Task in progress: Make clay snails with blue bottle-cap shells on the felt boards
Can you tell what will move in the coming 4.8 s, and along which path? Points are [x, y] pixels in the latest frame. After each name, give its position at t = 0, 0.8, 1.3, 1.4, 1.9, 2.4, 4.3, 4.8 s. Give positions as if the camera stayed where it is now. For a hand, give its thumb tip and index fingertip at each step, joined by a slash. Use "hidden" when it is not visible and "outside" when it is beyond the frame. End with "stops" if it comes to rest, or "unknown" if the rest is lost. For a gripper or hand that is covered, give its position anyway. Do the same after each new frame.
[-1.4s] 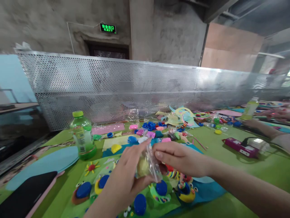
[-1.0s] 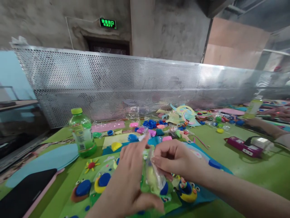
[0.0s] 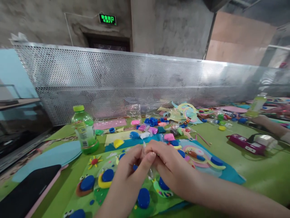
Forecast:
plastic bag of pale yellow clay: [149, 165] [148, 168] [151, 158] [153, 158] [154, 169] [154, 167] [148, 154] [164, 150]
left hand: [154, 150]/[146, 167] [148, 149]/[141, 169] [148, 149]/[139, 172] [151, 150]/[141, 173] [152, 148]/[148, 172] [154, 152]/[151, 172] unknown
right hand: [146, 155]/[149, 166] [139, 147]/[151, 158] [151, 152]/[162, 161] [153, 153]/[162, 162] [151, 162]/[162, 170] [160, 160]/[170, 167] [159, 173]/[171, 174] [166, 154]/[164, 155]

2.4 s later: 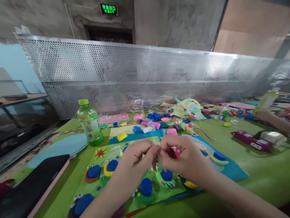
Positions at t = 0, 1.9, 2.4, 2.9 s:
plastic bag of pale yellow clay: [157, 159] [151, 147] [167, 144] [152, 153]
right hand: [163, 153]/[173, 159] [161, 166]/[173, 166] [168, 147]/[167, 149] [163, 148]/[162, 144]

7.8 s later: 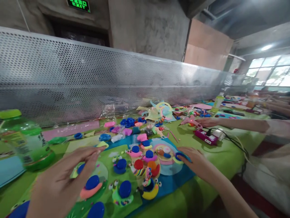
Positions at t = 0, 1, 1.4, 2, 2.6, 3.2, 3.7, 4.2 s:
pale yellow clay snail with blue cap shell: [181, 157] [98, 151] [115, 150] [118, 152] stops
tiny pale yellow clay eye stalk: hidden hidden [106, 159] [108, 161] [110, 159] [112, 162] [111, 159] [110, 161]
left hand: [98, 157]/[97, 151] [98, 153]/[101, 154] [111, 155]/[108, 158] [110, 161]/[107, 164] [108, 157]/[111, 158] [111, 157]/[115, 154] [115, 160]/[113, 160] [109, 160]/[113, 157]
right hand: [178, 155]/[176, 150] [117, 156]/[115, 143] [122, 160]/[124, 150] [116, 168]/[123, 154] [118, 169]/[122, 156] [119, 166]/[124, 153] [120, 165]/[124, 153] [120, 167]/[123, 156]

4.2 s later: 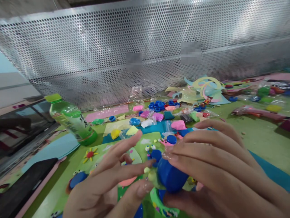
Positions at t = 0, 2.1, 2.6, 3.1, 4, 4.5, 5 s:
pale yellow clay snail with blue cap shell: [170, 174] [243, 140] [243, 145] stops
plastic bag of light green clay: [194, 116] [194, 116] [194, 111] [194, 109] [142, 142] [138, 149] [123, 161]
right hand: [168, 190]/[169, 164] [237, 139]/[235, 137] [195, 113]/[200, 111] [196, 112]/[200, 109] [148, 147]/[145, 127] unknown

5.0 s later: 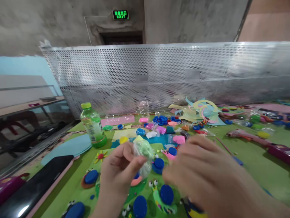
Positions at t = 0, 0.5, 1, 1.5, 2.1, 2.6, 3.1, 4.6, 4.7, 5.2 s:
plastic bag of light green clay: [144, 154] [160, 171] [159, 179] [154, 183] [163, 193] [162, 173] [170, 171] [172, 162] [172, 161] [171, 165]
left hand: [145, 155]/[131, 168] [167, 179]/[150, 190] [168, 190]/[147, 199] [176, 207]/[148, 200] [167, 209]/[145, 212] [150, 167]/[143, 177] [146, 165]/[155, 167] [146, 155]/[150, 156] [146, 155]/[149, 155] [151, 161]/[156, 168]

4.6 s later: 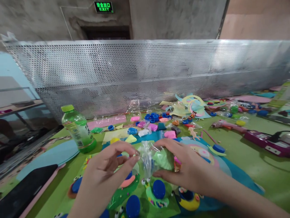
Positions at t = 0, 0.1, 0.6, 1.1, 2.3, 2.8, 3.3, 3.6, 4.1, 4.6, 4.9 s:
pale yellow clay snail with blue cap shell: [218, 150] [218, 150] [218, 150] [218, 150] [218, 150] [218, 150] [218, 150] [220, 148] [221, 145] [158, 134] [163, 137]
plastic bag of light green clay: [159, 159] [159, 158] [158, 163] [158, 165] [178, 122] [180, 124] [187, 128] stops
left hand: [134, 156]/[136, 156] [133, 156]/[136, 155] [139, 161]/[144, 167] [139, 164]/[142, 170] [122, 146]/[119, 146] [135, 148]/[131, 144] [139, 154]/[138, 153] [139, 153]/[140, 152] [131, 150]/[140, 154] [133, 159]/[124, 164] [142, 165]/[146, 161]
right hand: [155, 173]/[150, 149] [155, 172]/[151, 148] [154, 176]/[150, 153] [154, 179]/[148, 156] [176, 122]/[181, 124] [177, 121]/[179, 120] unknown

